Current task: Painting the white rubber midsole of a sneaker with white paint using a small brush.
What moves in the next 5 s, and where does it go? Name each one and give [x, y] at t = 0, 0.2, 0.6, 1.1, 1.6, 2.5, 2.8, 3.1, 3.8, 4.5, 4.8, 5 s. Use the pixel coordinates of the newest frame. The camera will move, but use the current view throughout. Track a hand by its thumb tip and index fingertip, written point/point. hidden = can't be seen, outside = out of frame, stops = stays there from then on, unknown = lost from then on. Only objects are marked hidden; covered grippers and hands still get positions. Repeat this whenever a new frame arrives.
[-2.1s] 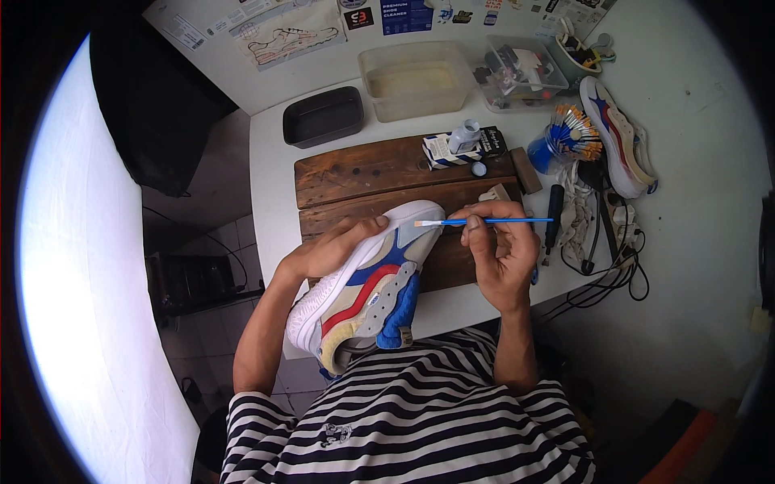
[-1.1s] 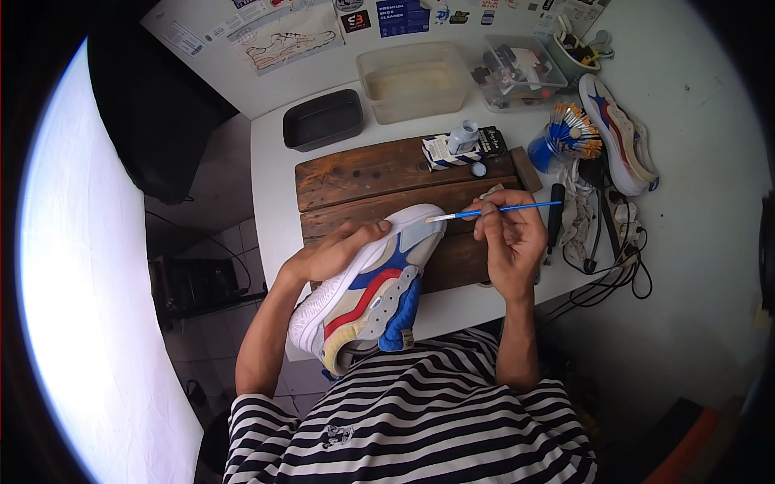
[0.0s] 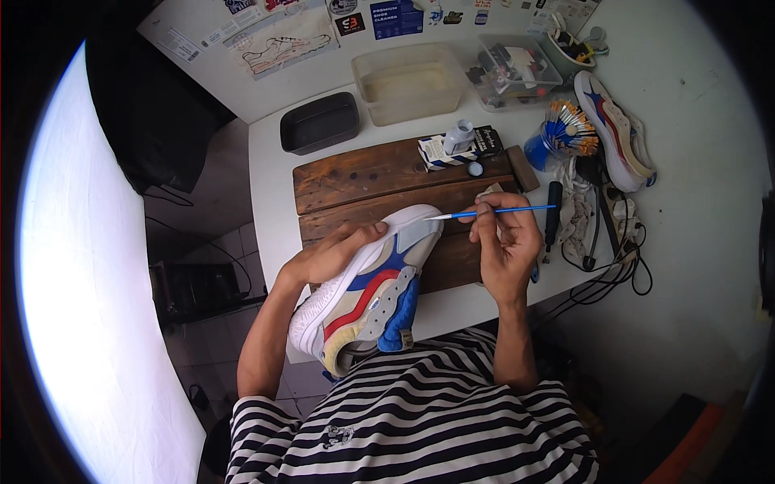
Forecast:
white, blue and red sneaker: [368, 290] [367, 289] [385, 289] [397, 276] [411, 281] hidden hidden hidden hidden hidden hidden hidden
small blue-handled paintbrush: [490, 212] [492, 213] [565, 161] [545, 144] [538, 230] [502, 240] [521, 230] [530, 215] [497, 226] [532, 196] [502, 206] [535, 199]
left hand: [376, 229]/[379, 235] [375, 228]/[376, 236] [362, 228]/[383, 243] [362, 220]/[396, 235] [399, 216]/[430, 235] unknown
right hand: [482, 210]/[486, 201] [485, 210]/[489, 199] [571, 162]/[568, 149] [553, 149]/[543, 137] [528, 229]/[528, 216] [476, 238]/[478, 224] [495, 228]/[498, 214] [499, 219]/[503, 207] [474, 217]/[479, 210] [505, 195]/[512, 188] [474, 208]/[477, 202] [511, 196]/[515, 193]

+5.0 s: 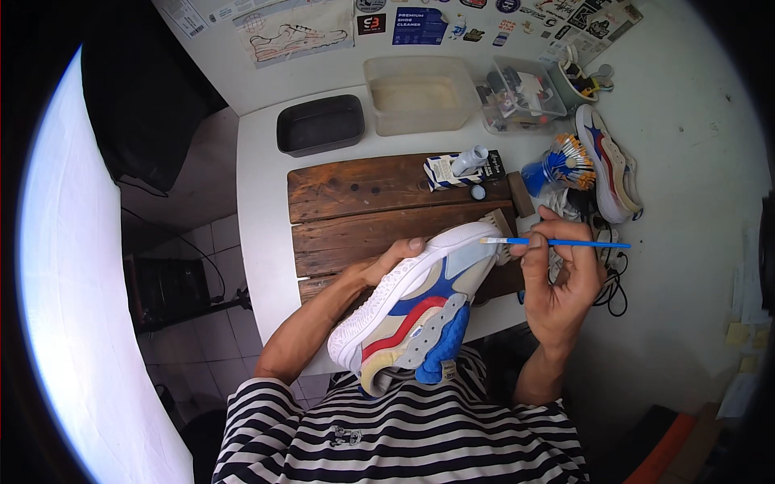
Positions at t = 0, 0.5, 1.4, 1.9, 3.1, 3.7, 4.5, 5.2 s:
white, blue and red sneaker: hidden [414, 304] [415, 304] [414, 304] [392, 301] [395, 302] [397, 301] [402, 306]
small blue-handled paintbrush: [556, 242] [526, 274] [537, 278] [523, 280] [522, 133] [525, 131] [527, 152] [569, 247]
right hand: [534, 236]/[538, 234] [506, 266]/[511, 258] [509, 271]/[517, 261] [501, 275]/[505, 266] [514, 137]/[521, 141] [515, 134]/[520, 135] [518, 159]/[520, 149] [574, 244]/[572, 239]

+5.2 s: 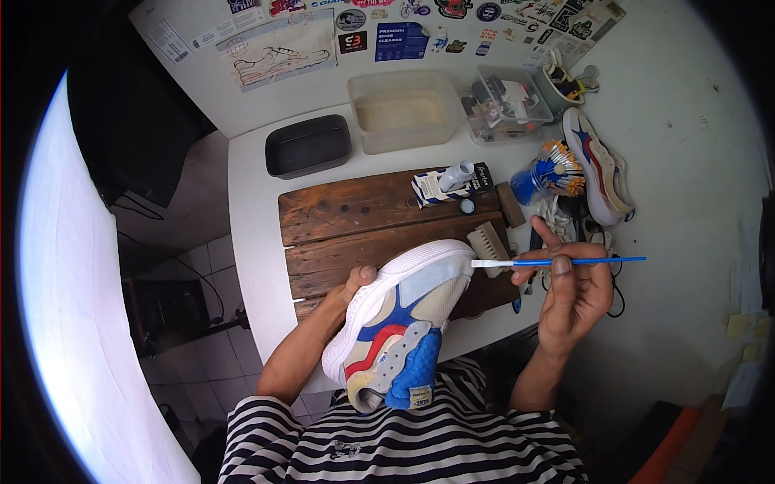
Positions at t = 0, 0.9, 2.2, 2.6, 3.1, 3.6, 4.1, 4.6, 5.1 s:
white, blue and red sneaker: [397, 323] [399, 324] [400, 323] [399, 324] [396, 322] [389, 317] [405, 323] [412, 302] [400, 286]
small blue-handled paintbrush: [557, 261] [544, 255] [541, 257] [545, 253] [546, 251] [499, 144] [509, 147] [517, 158] [520, 168]
left hand: [371, 270]/[428, 266] [368, 274]/[433, 265] [368, 274]/[436, 259] [364, 272]/[432, 258] [360, 270]/[429, 256] [365, 237]/[438, 226] [359, 257]/[448, 237] [332, 307]/[427, 205] [327, 293]/[394, 184]
right hand: [562, 258]/[560, 253] [539, 253]/[536, 248] [534, 255]/[535, 249] [542, 250]/[541, 245] [543, 248]/[541, 243] [488, 148]/[494, 148] [499, 151]/[505, 151] [506, 161]/[508, 156] [512, 173]/[514, 165]

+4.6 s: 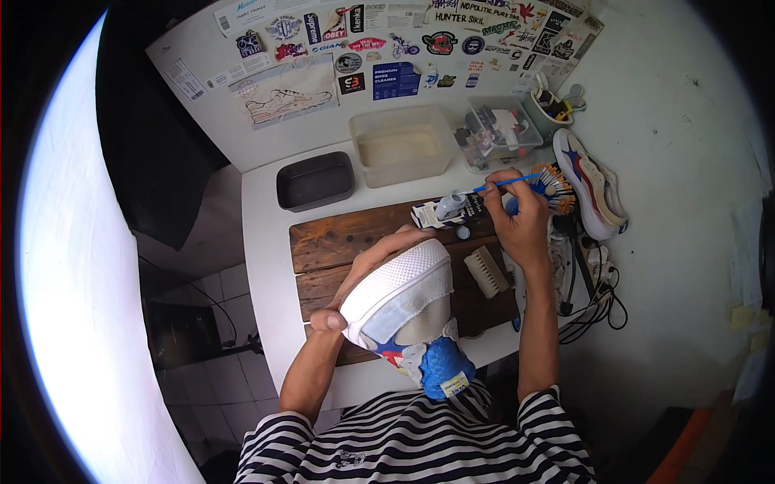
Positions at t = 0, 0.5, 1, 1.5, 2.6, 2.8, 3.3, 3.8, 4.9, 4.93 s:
white, blue and red sneaker: [408, 317] [397, 302] [415, 315] [415, 321] [428, 320] [431, 322] [432, 323] [428, 328] stops
small blue-handled paintbrush: [503, 183] [507, 192] [590, 266] [561, 275] [588, 325] [593, 354] [602, 321] [590, 275] stops
left hand: [337, 321]/[421, 232] [331, 307]/[390, 214] [368, 311]/[425, 218] [355, 340]/[439, 217] [395, 324]/[446, 220] [398, 335]/[451, 227] [401, 336]/[453, 233] [390, 333]/[448, 232] [389, 329]/[446, 227] [389, 329]/[446, 226]
right hand: [493, 187]/[495, 182] [500, 198]/[501, 190] [615, 259]/[600, 251] [565, 272]/[568, 253] [585, 316]/[590, 300] [567, 344]/[587, 322] [578, 309]/[589, 298] [603, 267]/[596, 262] [603, 270]/[595, 262] [603, 274]/[597, 265]

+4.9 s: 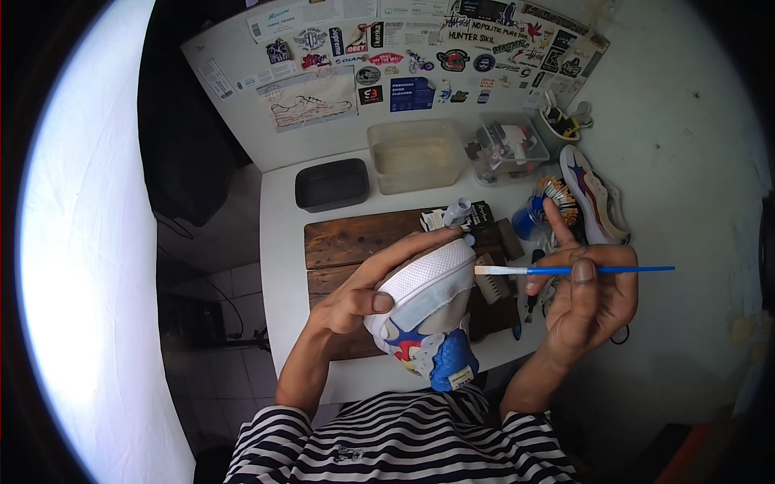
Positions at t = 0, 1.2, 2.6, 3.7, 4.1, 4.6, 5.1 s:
white, blue and red sneaker: [424, 312] [407, 294] [413, 295] [427, 307] stops
small blue-handled paintbrush: [575, 270] [511, 176] [499, 195] [537, 234] [540, 244] [538, 244] [545, 232]
left hand: [389, 310]/[448, 227] [353, 250]/[386, 239] [360, 251]/[388, 241] [387, 278]/[418, 237] [401, 284]/[430, 227] [399, 284]/[431, 232] [382, 277]/[407, 239]
right hand: [586, 264]/[581, 257] [503, 176]/[508, 180] [495, 198]/[497, 192] [527, 230]/[525, 223] [525, 240]/[529, 232] [528, 236]/[529, 231] [537, 229]/[535, 222]

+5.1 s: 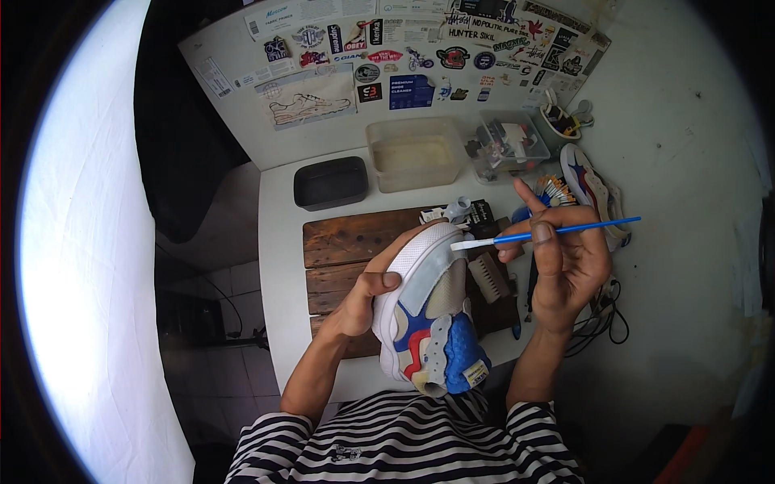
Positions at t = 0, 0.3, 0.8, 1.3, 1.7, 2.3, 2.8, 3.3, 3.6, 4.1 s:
small blue-handled paintbrush: [546, 232] [542, 236] [543, 260] [547, 262] [480, 330] [522, 301] [521, 309] [501, 331] [506, 341] [485, 345]
left hand: [381, 277]/[406, 238] [377, 276]/[403, 240] [368, 277]/[396, 244] [370, 271]/[396, 243] [370, 269]/[396, 244] [376, 274]/[403, 240] [399, 282]/[425, 225] stops
right hand: [538, 230]/[536, 223] [536, 233]/[536, 227] [532, 247]/[533, 241] [524, 250]/[532, 240] [460, 298]/[476, 292] [493, 277]/[511, 267] [492, 285]/[508, 274] [470, 309]/[489, 295] [474, 334]/[490, 304] [464, 331]/[474, 312]

